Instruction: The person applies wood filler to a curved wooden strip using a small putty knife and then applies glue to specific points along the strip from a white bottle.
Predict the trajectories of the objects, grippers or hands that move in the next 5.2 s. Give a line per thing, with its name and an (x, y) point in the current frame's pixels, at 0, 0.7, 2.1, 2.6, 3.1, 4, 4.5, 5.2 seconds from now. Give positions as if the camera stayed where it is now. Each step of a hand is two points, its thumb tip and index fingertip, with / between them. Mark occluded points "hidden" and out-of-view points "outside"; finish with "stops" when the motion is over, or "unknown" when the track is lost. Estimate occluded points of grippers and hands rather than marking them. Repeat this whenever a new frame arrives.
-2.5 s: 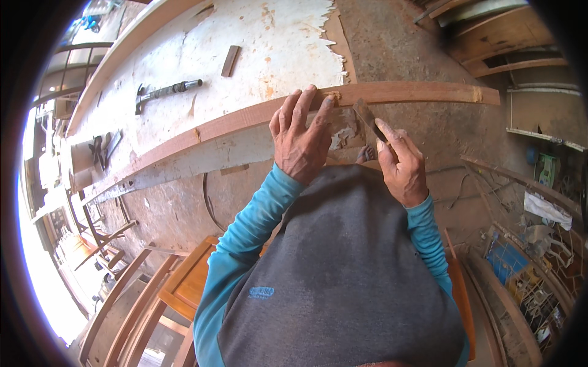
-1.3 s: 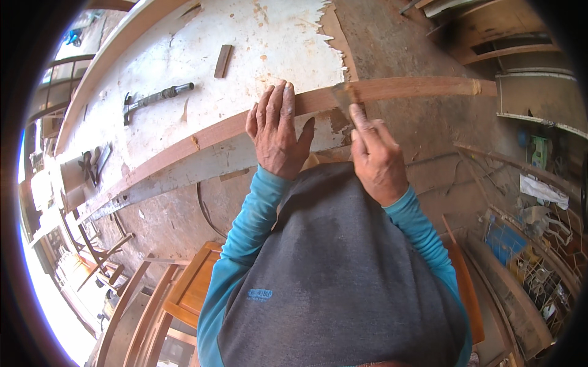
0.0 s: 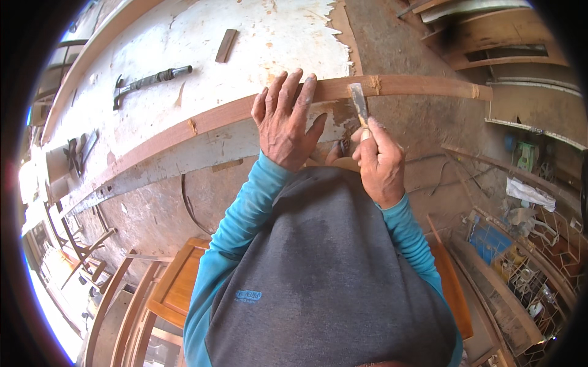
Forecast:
small putty knife: (362, 112) (353, 112) (365, 118) (358, 112) (359, 107) (383, 91) (411, 95) (392, 96)
long curved wooden strip: (213, 118) (211, 121) (210, 119) (210, 120) (211, 118) (215, 116) (199, 122) (193, 128)
left hand: (320, 119)/(313, 76) (320, 120)/(316, 77) (321, 118)/(315, 76) (320, 116)/(316, 76) (321, 114)/(312, 74) (317, 113)/(300, 70) (326, 114)/(313, 70) (319, 116)/(303, 75)
right hand: (368, 136)/(365, 118) (359, 144)/(355, 112) (372, 144)/(367, 117) (369, 140)/(361, 113) (366, 138)/(358, 106) (381, 123)/(382, 91) (409, 124)/(408, 94) (396, 124)/(393, 97)

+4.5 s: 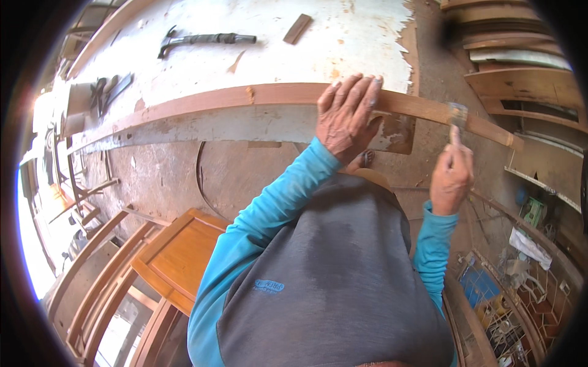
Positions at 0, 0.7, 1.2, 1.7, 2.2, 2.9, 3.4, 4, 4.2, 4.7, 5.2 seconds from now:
small putty knife: (456, 126) (440, 123) (378, 112) (299, 113) (299, 115) (259, 105) (284, 97) (250, 105) (334, 99) (368, 129) (376, 102)
long curved wooden strip: (253, 95) (247, 98) (194, 106) (184, 109) (183, 107) (175, 110) stops
left hand: (376, 122)/(380, 78) (370, 122)/(371, 80) (267, 119)/(257, 87) (268, 128)/(269, 95) (268, 126)/(266, 89) (250, 119)/(216, 78) (246, 119)/(218, 79) (245, 118)/(223, 80) (245, 120)/(226, 81) (239, 120)/(223, 86) (238, 119)/(223, 86)
right hand: (448, 151)/(454, 124) (437, 148)/(441, 123) (380, 143)/(387, 114) (308, 140)/(309, 111) (309, 143)/(309, 115) (272, 137)/(268, 105) (293, 130)/(286, 94) (276, 136)/(263, 104) (332, 131)/(339, 103) (359, 154)/(373, 134) (370, 130)/(379, 106)

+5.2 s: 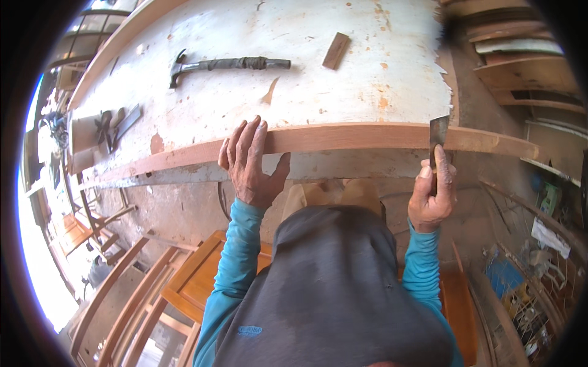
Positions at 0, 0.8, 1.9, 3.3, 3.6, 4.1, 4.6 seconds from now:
small putty knife: (436, 143) (281, 177) (244, 163) (244, 163) (244, 163) hidden hidden
long curved wooden strip: (210, 150) (212, 122) stops
left hand: (281, 155)/(264, 122) (304, 209)/(294, 187) (220, 225)/(216, 209) (181, 222)/(180, 208) (168, 223)/(167, 209) (151, 229)/(150, 220) (128, 210)/(127, 202)
right hand: (426, 167)/(437, 145) (312, 186)/(287, 172) (264, 188)/(258, 178) (254, 163)/(265, 162) (238, 166)/(249, 165) (225, 181)/(236, 180) (203, 165)/(212, 165)

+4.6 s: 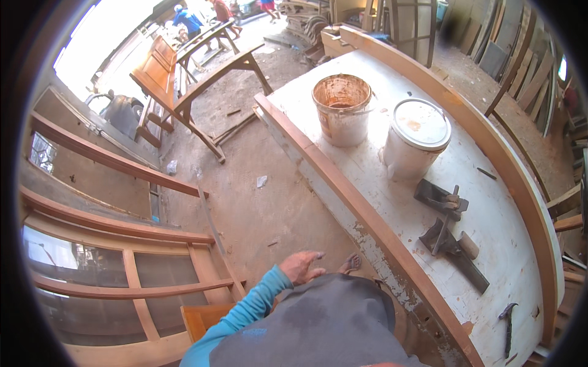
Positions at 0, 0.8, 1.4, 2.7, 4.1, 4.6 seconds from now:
long curved wooden strip: (381, 229) (381, 229) (381, 229) (381, 229) (312, 154) (316, 163)
small white glue bottle: hidden hidden (408, 192) (418, 178) (297, 123) (284, 135)
left hand: (323, 274)/(322, 255) (328, 240)/(337, 225) (290, 225)/(294, 212) (290, 222)/(290, 209) (263, 96)/(259, 91) (264, 101)/(270, 100)
right hand: (389, 303)/(389, 307) (376, 299)/(378, 304) (397, 192)/(412, 191) (409, 179)/(414, 180) (291, 123)/(304, 121) (278, 135)/(290, 136)

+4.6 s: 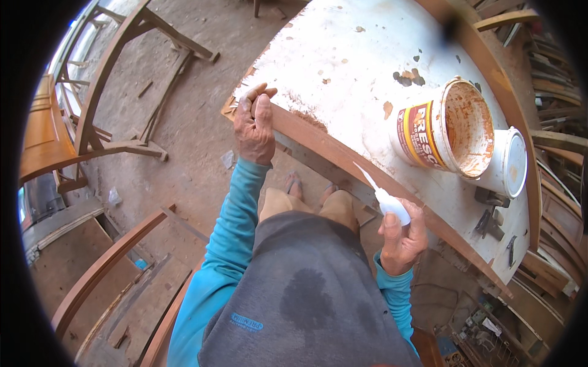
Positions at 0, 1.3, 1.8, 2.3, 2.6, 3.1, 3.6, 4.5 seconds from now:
long curved wooden strip: (395, 191) (422, 217) (421, 220) (426, 213) (436, 222) (439, 225) stops
small white glue bottle: (390, 206) (372, 170) (370, 173) (394, 217) (443, 242) (440, 244) (440, 241) (439, 239)
left hand: (265, 98)/(266, 85) (271, 95)/(274, 83) (270, 96)/(275, 84) (259, 96)/(264, 82) (245, 94)/(252, 81) (232, 88)/(239, 78) stops
right hand: (387, 213)/(395, 200) (368, 174)/(378, 161) (368, 176)/(377, 164) (398, 220)/(393, 211) (447, 245)/(443, 235) (443, 247)/(441, 238) (442, 244)/(440, 237) (441, 241)/(440, 234)

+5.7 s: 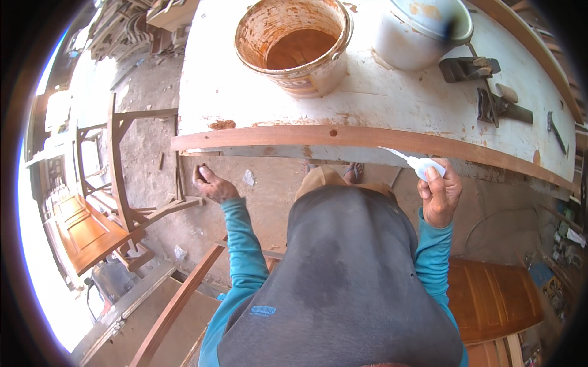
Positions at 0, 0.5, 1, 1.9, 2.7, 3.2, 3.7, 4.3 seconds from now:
long curved wooden strip: (386, 139) (386, 139) (379, 142) (377, 144) (449, 148) (481, 156) (479, 155) (476, 153)
small white glue bottle: (425, 167) (403, 144) (398, 143) (396, 143) (443, 176) (501, 171) (499, 164) (497, 163)
left hand: (201, 168)/(199, 163) (299, 156)/(258, 133) (297, 151)/(267, 127) (294, 150)/(269, 128) (349, 155)/(331, 125) (433, 158)/(431, 122) unknown
right hand: (432, 168)/(424, 161) (405, 146)/(401, 139) (398, 145)/(399, 137) (395, 144)/(397, 137) (447, 178)/(442, 173) (505, 173)/(499, 167) (502, 166)/(496, 160) (500, 163)/(494, 158)

